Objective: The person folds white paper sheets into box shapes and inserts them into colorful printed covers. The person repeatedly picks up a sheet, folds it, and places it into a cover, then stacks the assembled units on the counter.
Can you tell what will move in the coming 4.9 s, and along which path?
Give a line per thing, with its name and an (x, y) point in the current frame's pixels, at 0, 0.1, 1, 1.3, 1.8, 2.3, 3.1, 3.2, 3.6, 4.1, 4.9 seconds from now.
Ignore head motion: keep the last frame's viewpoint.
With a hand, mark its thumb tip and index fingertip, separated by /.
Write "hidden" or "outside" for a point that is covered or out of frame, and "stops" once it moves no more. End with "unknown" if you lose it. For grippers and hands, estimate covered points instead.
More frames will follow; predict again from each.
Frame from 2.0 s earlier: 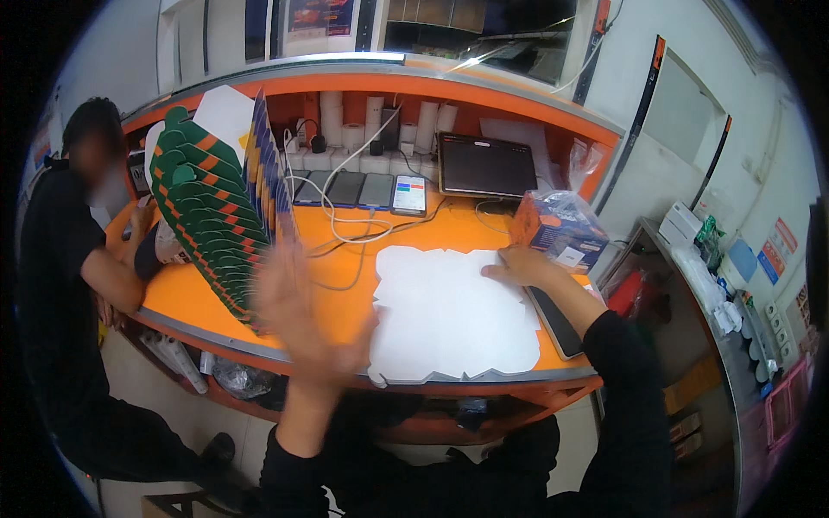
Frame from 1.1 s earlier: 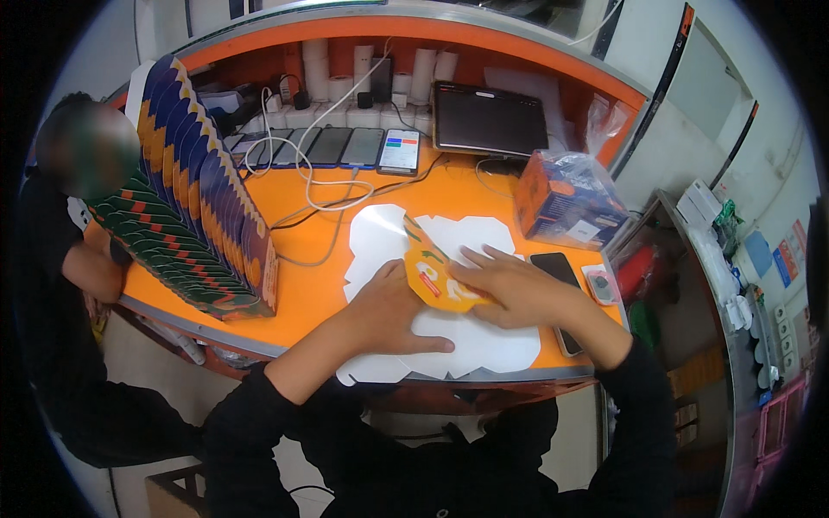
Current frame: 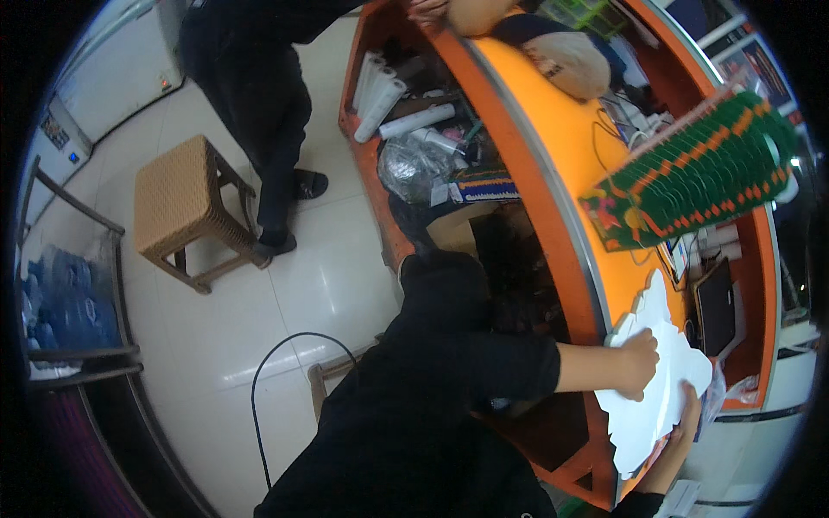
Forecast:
colorful printed cardboard box blank with white inside: (658, 385) (659, 385) (660, 393) (671, 389) (653, 392) (669, 380) (655, 384) (649, 384) (650, 377) (724, 427) (747, 404)
left hand: (636, 395)/(633, 375) (636, 391)/(629, 381) (695, 364)/(704, 345) (695, 340)/(703, 321) (624, 398)/(638, 373) (673, 375)/(702, 334) (630, 400)/(647, 366) (628, 401)/(644, 371) (630, 406)/(648, 364) (744, 417)/(732, 407) (647, 408)/(680, 378)
right hand: (684, 385)/(686, 376) (674, 395)/(683, 382) (693, 416)/(700, 407) (687, 416)/(687, 402) (648, 411)/(665, 379) (670, 421)/(676, 411) (657, 403)/(668, 392) (641, 414)/(659, 382) (629, 412)/(648, 384) (697, 452)/(705, 424) (669, 432)/(700, 411)

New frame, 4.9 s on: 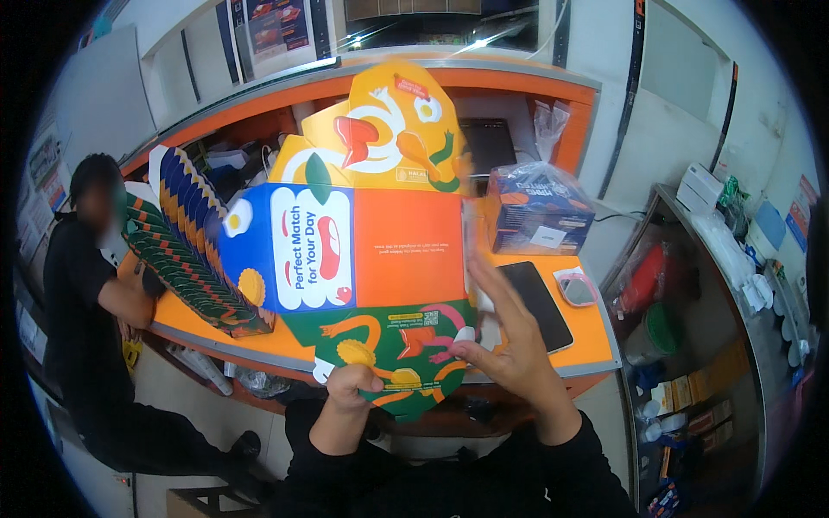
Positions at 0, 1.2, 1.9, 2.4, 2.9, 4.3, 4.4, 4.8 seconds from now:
colorful printed cardboard box blank with white inside: (389, 249) (361, 177) (368, 205) (374, 190) (388, 217) (349, 246) (354, 230) (325, 189)
left hand: (371, 383)/(394, 306) (353, 238)/(381, 203) (361, 254)/(383, 237) (377, 218)/(393, 208) (381, 227)/(402, 218) (387, 300)/(393, 256) (380, 284)/(379, 259) (381, 252)/(383, 240)
right hand: (450, 346)/(469, 271) (442, 200)/(451, 193) (447, 224)/(434, 209) (437, 231)/(452, 227) (430, 236)/(456, 202) (442, 215)/(443, 212) (444, 218)/(441, 208) (529, 274)/(522, 256)

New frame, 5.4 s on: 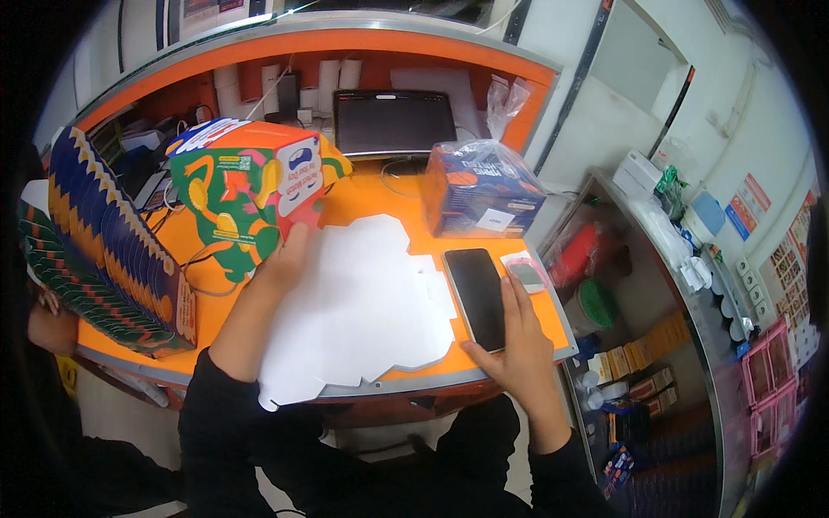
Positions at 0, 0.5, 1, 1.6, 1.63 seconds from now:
left hand: (303, 232)/(312, 229) (279, 223)/(290, 227) (278, 227)/(288, 228) (288, 225)/(297, 221) (287, 224)/(297, 222)
right hand: (465, 346)/(506, 280) (505, 249)/(498, 268) (497, 262)/(495, 269) (512, 283)/(510, 270) (516, 277)/(511, 267)

